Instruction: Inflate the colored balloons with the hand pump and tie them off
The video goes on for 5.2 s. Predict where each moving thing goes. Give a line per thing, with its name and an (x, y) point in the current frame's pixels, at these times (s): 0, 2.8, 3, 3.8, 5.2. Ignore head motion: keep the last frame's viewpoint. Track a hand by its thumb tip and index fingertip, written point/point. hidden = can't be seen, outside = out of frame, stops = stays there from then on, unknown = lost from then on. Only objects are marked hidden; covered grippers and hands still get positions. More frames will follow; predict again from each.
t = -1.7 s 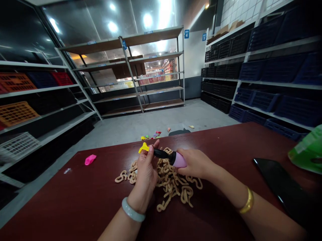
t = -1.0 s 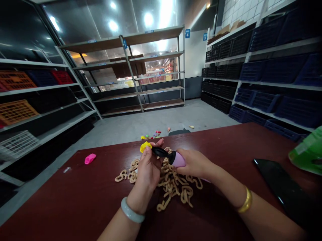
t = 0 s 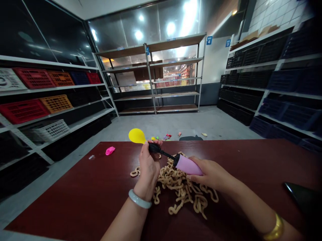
yellow balloon: (137, 136) (132, 138) (116, 140) (139, 138) (114, 139)
pink and black hand pump: (191, 167) (189, 174) (192, 176) (187, 175) (196, 180)
left hand: (148, 141)/(151, 143) (146, 142)/(148, 145) (131, 141)/(133, 144) (154, 144)/(156, 148) (130, 140)/(133, 143)
right hand: (190, 177)/(186, 161) (187, 185)/(182, 169) (193, 187)/(187, 174) (185, 184)/(181, 168) (196, 190)/(187, 177)

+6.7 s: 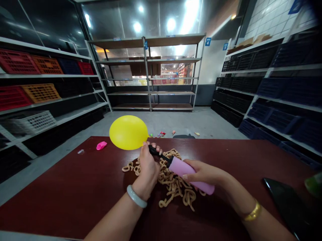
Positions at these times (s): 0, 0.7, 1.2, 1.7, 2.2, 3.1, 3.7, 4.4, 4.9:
yellow balloon: (129, 133) (94, 130) (129, 129) (114, 129) (117, 129) (99, 135) (131, 130) (96, 132) (134, 128)
left hand: (149, 141)/(150, 144) (120, 134)/(123, 137) (152, 141)/(153, 144) (137, 137)/(139, 141) (139, 138)/(141, 142) (126, 137)/(125, 140) (154, 143)/(157, 147) (122, 136)/(125, 139) (155, 143)/(157, 147)
right hand: (183, 180)/(179, 171) (184, 184)/(178, 167) (183, 178)/(179, 163) (180, 183)/(175, 166) (184, 183)/(180, 169) (182, 187)/(176, 173) (183, 182)/(177, 168) (189, 186)/(181, 173) (185, 181)/(181, 170)

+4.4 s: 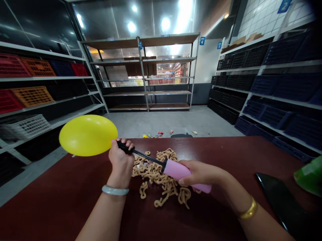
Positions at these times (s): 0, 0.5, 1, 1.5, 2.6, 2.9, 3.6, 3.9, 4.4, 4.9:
yellow balloon: (89, 135) (127, 130) (108, 132) (99, 133) (90, 138) (100, 131) (130, 129) (133, 128) (120, 125) (144, 128)
pink and black hand pump: (181, 173) (182, 169) (179, 170) (183, 172) (177, 174) (185, 172) (182, 169) (183, 168) (201, 159) (213, 163)
left hand: (116, 138)/(119, 141) (149, 144)/(151, 147) (132, 138)/(136, 141) (125, 139)/(127, 141) (120, 138)/(120, 142) (125, 139)/(128, 141) (152, 145)/(154, 148) (153, 145)/(154, 146) (143, 141)/(146, 137) (158, 146)/(161, 141)
right hand: (183, 185)/(176, 172) (179, 180)/(176, 169) (177, 181)/(173, 170) (183, 184)/(177, 172) (177, 186)/(172, 174) (185, 184)/(179, 173) (180, 177)/(167, 151) (178, 173)/(168, 155) (196, 160)/(193, 148) (179, 150)/(176, 147)

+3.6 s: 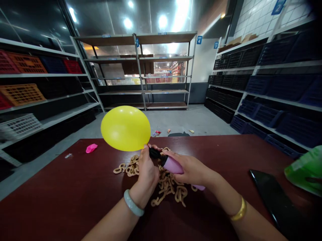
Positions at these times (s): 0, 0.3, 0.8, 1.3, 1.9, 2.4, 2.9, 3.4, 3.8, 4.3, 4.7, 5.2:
yellow balloon: (126, 128) (129, 128) (115, 124) (140, 127) (144, 128) (147, 126) (142, 134) (143, 129) (127, 119) (140, 119) (148, 123) (149, 128)
pink and black hand pump: (178, 167) (179, 167) (197, 157) (209, 161) stops
beige twist tie: hidden hidden hidden hidden hidden hidden hidden hidden hidden (174, 143) (160, 151) (161, 150)
left hand: (149, 144)/(150, 147) (149, 144)/(150, 146) (140, 140)/(142, 137) (154, 145)/(157, 140) (157, 147)/(158, 144) (163, 150)/(164, 148) (152, 143)/(154, 142) (157, 143)/(158, 142) (134, 141)/(133, 145) (149, 141)/(147, 145) (158, 145)/(158, 146) (163, 148)/(160, 151)
right hand: (176, 176)/(164, 151) (174, 172)/(165, 154) (193, 158)/(189, 147) (175, 149)/(173, 146) (159, 151)/(159, 152) (163, 148)/(162, 149) (168, 141)/(165, 143) (159, 147)/(160, 150) (161, 158)/(158, 157) (170, 141)/(169, 145) (164, 146)/(162, 147) (165, 147)/(165, 146)

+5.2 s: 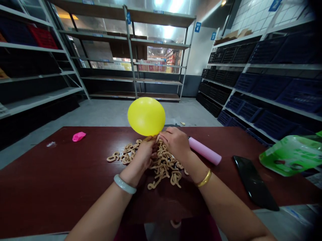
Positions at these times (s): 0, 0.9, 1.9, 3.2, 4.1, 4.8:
yellow balloon: (146, 116) (148, 112) (155, 117) (155, 110) (155, 113) (155, 109)
beige twist tie: (158, 139) (147, 135) (149, 133) (155, 140) (158, 139) (156, 140)
left hand: (160, 137)/(157, 140) (154, 136)/(151, 139) (151, 131)/(149, 138) (155, 136)/(158, 137) (158, 139)/(160, 139) (157, 137)/(160, 138)
right hand: (162, 136)/(161, 136) (152, 136)/(151, 138) (155, 136)/(155, 138) (159, 136)/(157, 137) (163, 134)/(162, 136) (160, 136)/(158, 136)

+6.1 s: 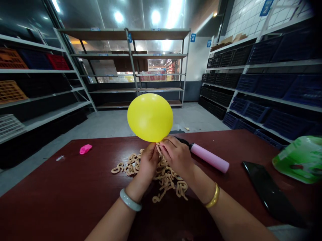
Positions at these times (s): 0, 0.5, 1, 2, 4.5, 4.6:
left hand: (160, 147)/(162, 149) (160, 147)/(163, 149) (160, 149)/(163, 151) (157, 144)/(159, 149) (151, 142)/(153, 141) (149, 142)/(151, 141)
right hand: (161, 146)/(159, 146) (164, 145)/(160, 145) (162, 146)/(161, 146) (163, 143)/(167, 144) unknown

